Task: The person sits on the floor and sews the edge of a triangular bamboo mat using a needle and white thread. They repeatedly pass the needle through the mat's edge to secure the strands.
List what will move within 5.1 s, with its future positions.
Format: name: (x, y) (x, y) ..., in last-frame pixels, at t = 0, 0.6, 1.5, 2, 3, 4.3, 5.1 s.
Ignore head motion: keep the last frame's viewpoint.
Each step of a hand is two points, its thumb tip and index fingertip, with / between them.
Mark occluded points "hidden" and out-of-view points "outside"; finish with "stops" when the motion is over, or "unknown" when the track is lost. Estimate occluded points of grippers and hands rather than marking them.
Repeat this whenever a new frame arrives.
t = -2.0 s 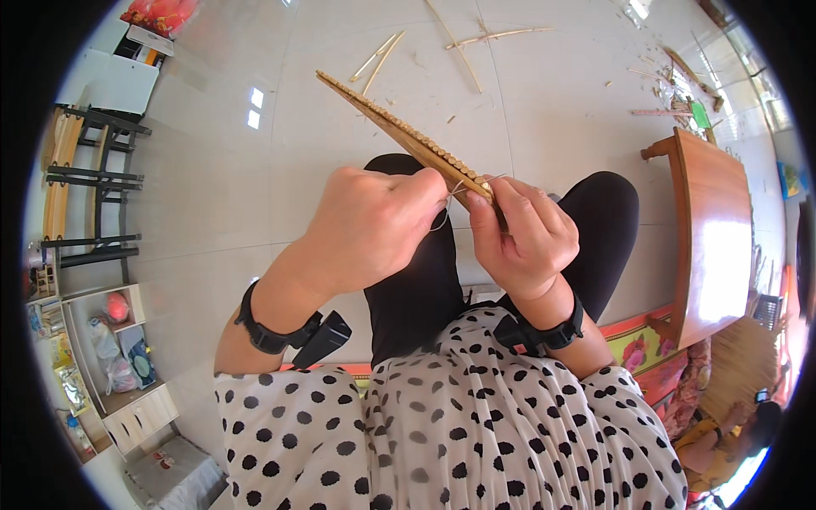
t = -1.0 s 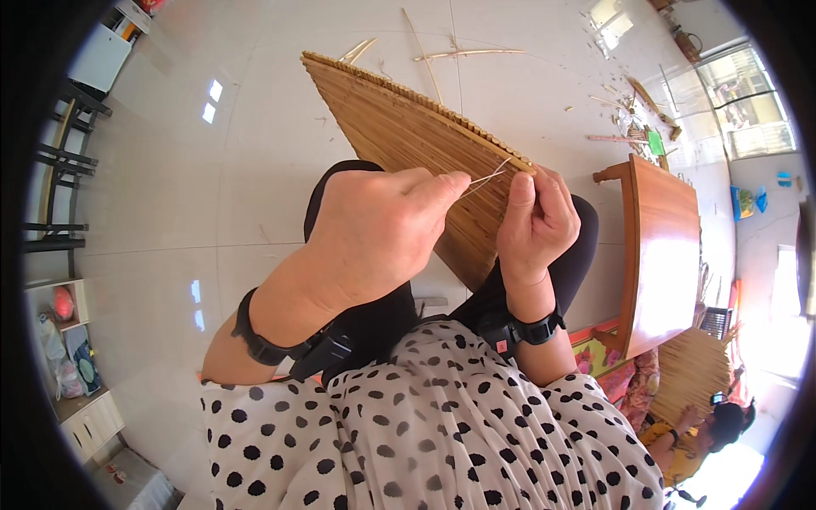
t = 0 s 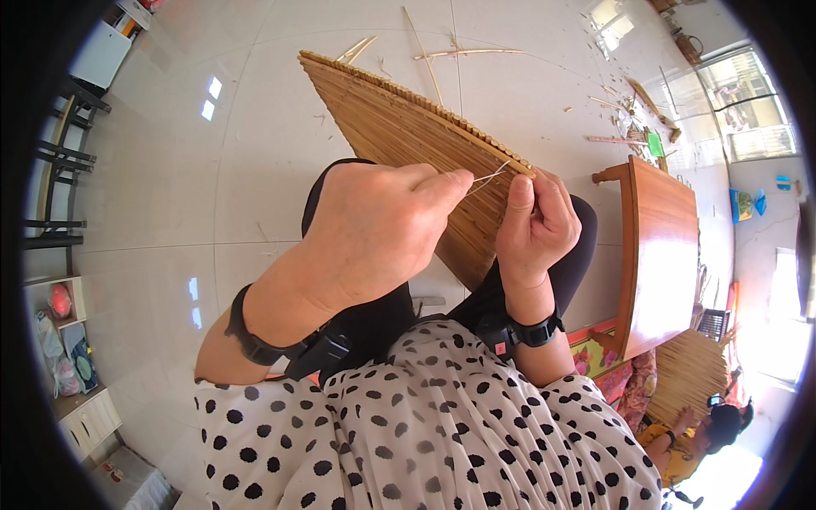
bamboo mat: (425, 150) (419, 157) (438, 174) (446, 180) (443, 188) (402, 175) (432, 165)
needle with white thread: (486, 178) (452, 193) (394, 236) (394, 244) (386, 250) (426, 178) (463, 134)
left hand: (435, 208)/(459, 179) (405, 206)/(435, 188) (369, 237)/(388, 228) (374, 241)/(392, 233) (368, 251)/(375, 246) (343, 152)/(339, 102) (410, 189)/(388, 185)
right hand: (508, 170)/(518, 169) (467, 197)/(487, 183) (432, 248)/(459, 217) (434, 262)/(462, 225) (426, 268)/(454, 236) (442, 165)/(451, 146) (459, 101)/(444, 96)

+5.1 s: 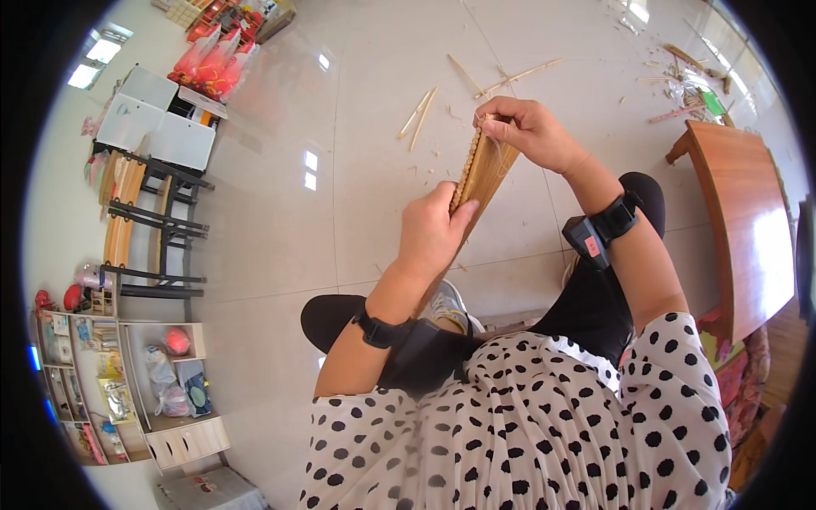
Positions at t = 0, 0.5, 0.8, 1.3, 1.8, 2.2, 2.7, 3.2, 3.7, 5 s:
bamboo mat: (482, 178) (484, 189) (488, 185) (486, 186) (483, 194) (483, 196) (484, 195) (489, 193) (488, 191) (470, 201)
needle with white thread: (496, 148) (488, 119) (486, 123) (483, 121) (458, 107) (397, 132) (467, 114) (458, 131) (436, 151) (421, 121)
left hand: (473, 201)/(456, 202) (480, 110)/(487, 124) (481, 111)/(483, 129) (475, 104)/(483, 120) (432, 79)/(442, 95) (343, 109)/(349, 115) (473, 131)/(474, 117) (451, 119)/(451, 121) (423, 137)/(427, 141) (398, 101)/(409, 109)
right hand: (480, 124)/(473, 125) (492, 129)/(490, 116) (491, 133)/(484, 121) (489, 127)/(485, 124) (485, 126)/(482, 123) (487, 124)/(486, 124) (487, 122)/(486, 114) (494, 126)/(485, 113) (480, 128)/(472, 111) (438, 160)/(463, 114)

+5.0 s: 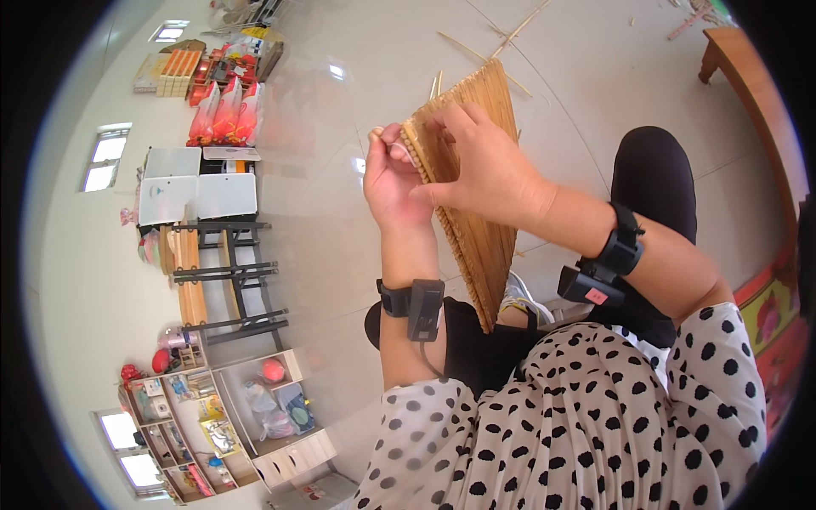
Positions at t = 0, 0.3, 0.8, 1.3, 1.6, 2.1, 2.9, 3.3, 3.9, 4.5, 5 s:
bamboo mat: (474, 217) (486, 212) (509, 188) (481, 198) (474, 202) (476, 209) (451, 223) (448, 207) (461, 194) stops
needle with white thread: (400, 143) (421, 120) (455, 138) (434, 188) (437, 201) (445, 189) (422, 188) (392, 191) (435, 177) stops
left hand: (370, 132)/(381, 138) (388, 113)/(401, 114) (436, 144)/(450, 148) (416, 194)/(409, 187) (420, 204)/(412, 199) (434, 200)/(430, 197) (416, 193)/(411, 197) (393, 200)/(390, 200) (430, 200)/(423, 190) stops
right hand: (426, 184)/(436, 123) (453, 166)/(457, 111) (514, 129)/(503, 100) (485, 156)/(474, 135) (474, 164)/(468, 138) (477, 167)/(463, 142) (445, 198)/(426, 189) (453, 178)/(438, 167) (466, 154)/(455, 139) stops

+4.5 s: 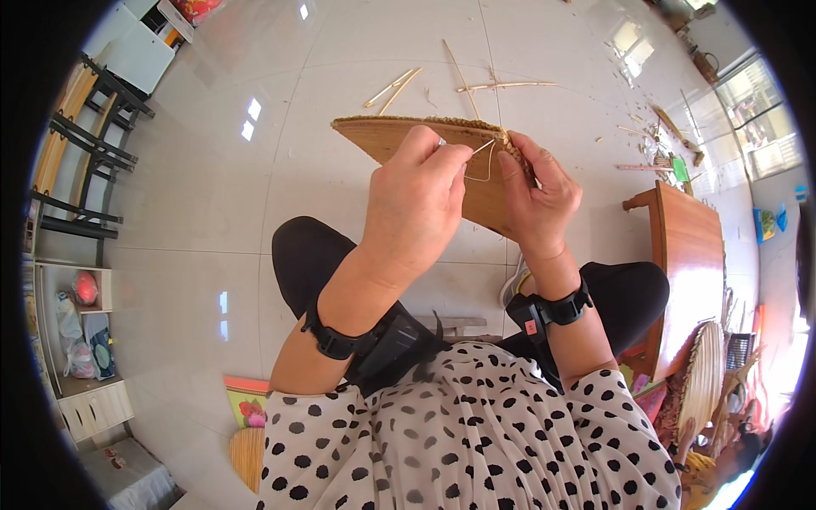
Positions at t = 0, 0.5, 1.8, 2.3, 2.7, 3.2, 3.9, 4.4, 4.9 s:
bamboo mat: (474, 181) (474, 181) (471, 183) (464, 180) (461, 179) (461, 182) (460, 198) (473, 218) (454, 224)
needle with white thread: (482, 152) (482, 152) (464, 176) (452, 186) (449, 185) (445, 183) (453, 190) (486, 167) (414, 152)
left hand: (455, 164)/(467, 152) (455, 166)/(466, 155) (440, 174)/(453, 165) (426, 190)/(443, 175) (426, 187)/(439, 175) (425, 189)/(422, 192) (444, 174)/(433, 175) (473, 169)/(461, 168) (402, 69)/(407, 82)
right hand: (501, 152)/(511, 135) (501, 154)/(511, 137) (474, 177)/(487, 158) (462, 186)/(478, 168) (464, 187)/(478, 167) (467, 187)/(480, 167) (457, 205)/(468, 185) (457, 217)/(463, 198) (459, 231)/(465, 212)

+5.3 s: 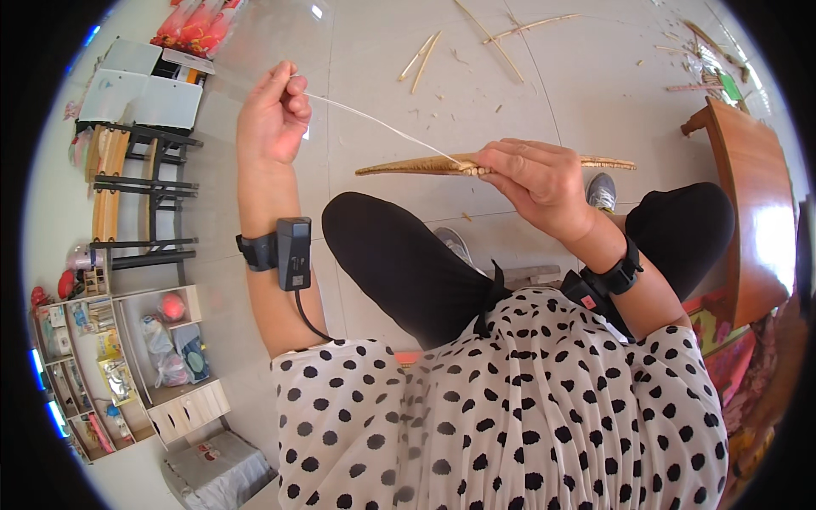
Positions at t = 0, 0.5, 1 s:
bamboo mat: (469, 164) (483, 167) (509, 165)
needle with white thread: (363, 116) (388, 119) (453, 156)
left hand: (280, 66)/(290, 68) (289, 64)/(305, 54) (402, 126)/(417, 107)
right hand: (484, 173)/(478, 157) (510, 185)/(497, 165) (546, 200)/(536, 189)

